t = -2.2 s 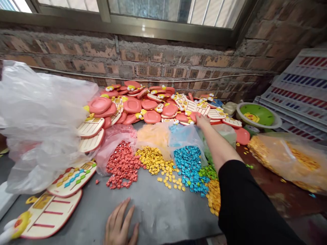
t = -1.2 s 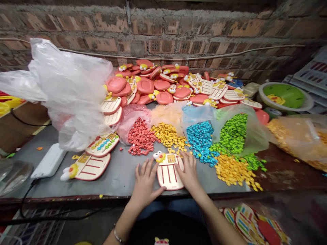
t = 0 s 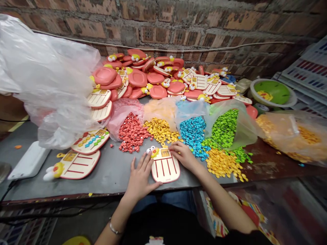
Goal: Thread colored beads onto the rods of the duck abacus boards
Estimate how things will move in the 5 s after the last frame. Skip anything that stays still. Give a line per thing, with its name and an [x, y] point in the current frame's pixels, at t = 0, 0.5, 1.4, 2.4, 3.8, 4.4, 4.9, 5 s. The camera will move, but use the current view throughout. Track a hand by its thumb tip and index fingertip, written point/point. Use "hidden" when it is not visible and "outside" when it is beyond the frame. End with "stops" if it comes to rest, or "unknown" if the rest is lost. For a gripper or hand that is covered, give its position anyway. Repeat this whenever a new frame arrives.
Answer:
left hand: [160, 180]/[155, 159] [160, 180]/[154, 158] [160, 179]/[153, 155] [159, 180]/[154, 153] stops
right hand: [171, 151]/[168, 152] [172, 154]/[168, 155] [148, 139]/[147, 141] [171, 156]/[168, 151] [158, 142]/[156, 142] [172, 148]/[172, 149] [172, 152]/[170, 155] [173, 154]/[170, 158]

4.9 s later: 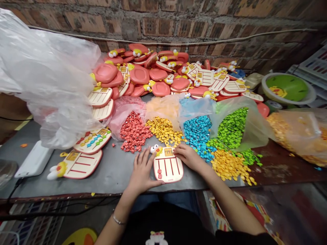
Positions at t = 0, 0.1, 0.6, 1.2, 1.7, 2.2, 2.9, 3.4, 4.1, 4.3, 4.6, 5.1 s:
right hand: [175, 153]/[173, 156] [176, 156]/[173, 159] [161, 162]/[156, 154] [145, 132]/[145, 133] [177, 148]/[176, 150] [174, 157]/[174, 157] [168, 138]/[167, 140] [177, 151]/[175, 152] [171, 159]/[169, 159] [170, 157]/[168, 158] [164, 166]/[163, 167] [179, 140]/[175, 142]

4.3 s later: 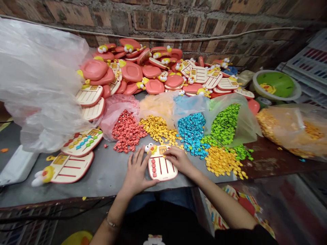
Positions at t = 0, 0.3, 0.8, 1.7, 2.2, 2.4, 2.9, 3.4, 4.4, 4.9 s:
left hand: [158, 178]/[151, 152] [158, 178]/[151, 152] [157, 179]/[155, 155] stops
right hand: [164, 156]/[163, 156] [159, 166]/[157, 167] [173, 138]/[170, 140] [171, 154]/[172, 158] [160, 168]/[161, 171] [164, 147]/[162, 149] [171, 145]/[169, 146] [170, 151]/[169, 154] [166, 137]/[165, 139] [170, 150]/[168, 151]

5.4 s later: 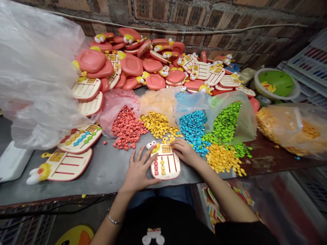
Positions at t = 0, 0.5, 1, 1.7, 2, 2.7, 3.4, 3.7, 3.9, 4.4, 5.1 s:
right hand: [172, 149]/[170, 152] [173, 152]/[173, 154] [164, 162]/[163, 158] [187, 133]/[184, 132] [184, 134]/[182, 135] [187, 134]/[185, 135] [171, 147]/[169, 149] [172, 150]/[170, 153] [171, 150]/[169, 152] [167, 162]/[164, 158] [169, 157]/[165, 157]

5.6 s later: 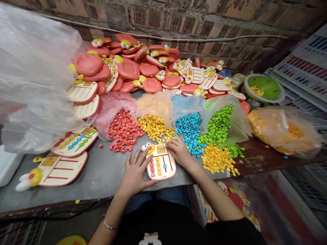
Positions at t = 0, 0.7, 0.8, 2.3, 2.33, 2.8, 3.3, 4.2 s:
right hand: [166, 147]/[165, 149] [171, 156]/[168, 152] [176, 144]/[175, 143] [177, 144]/[175, 144] [178, 143]/[177, 143] [171, 144]/[168, 145] [167, 154]/[166, 156] [207, 141]/[205, 139]

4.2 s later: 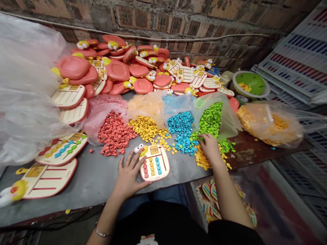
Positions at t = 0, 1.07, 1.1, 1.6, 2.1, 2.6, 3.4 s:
right hand: [199, 139]/[197, 137] [178, 147]/[174, 146] [179, 146]/[175, 145] [179, 148]/[174, 148] [180, 148]/[177, 149] [161, 146]/[160, 148] [190, 146]/[187, 148]

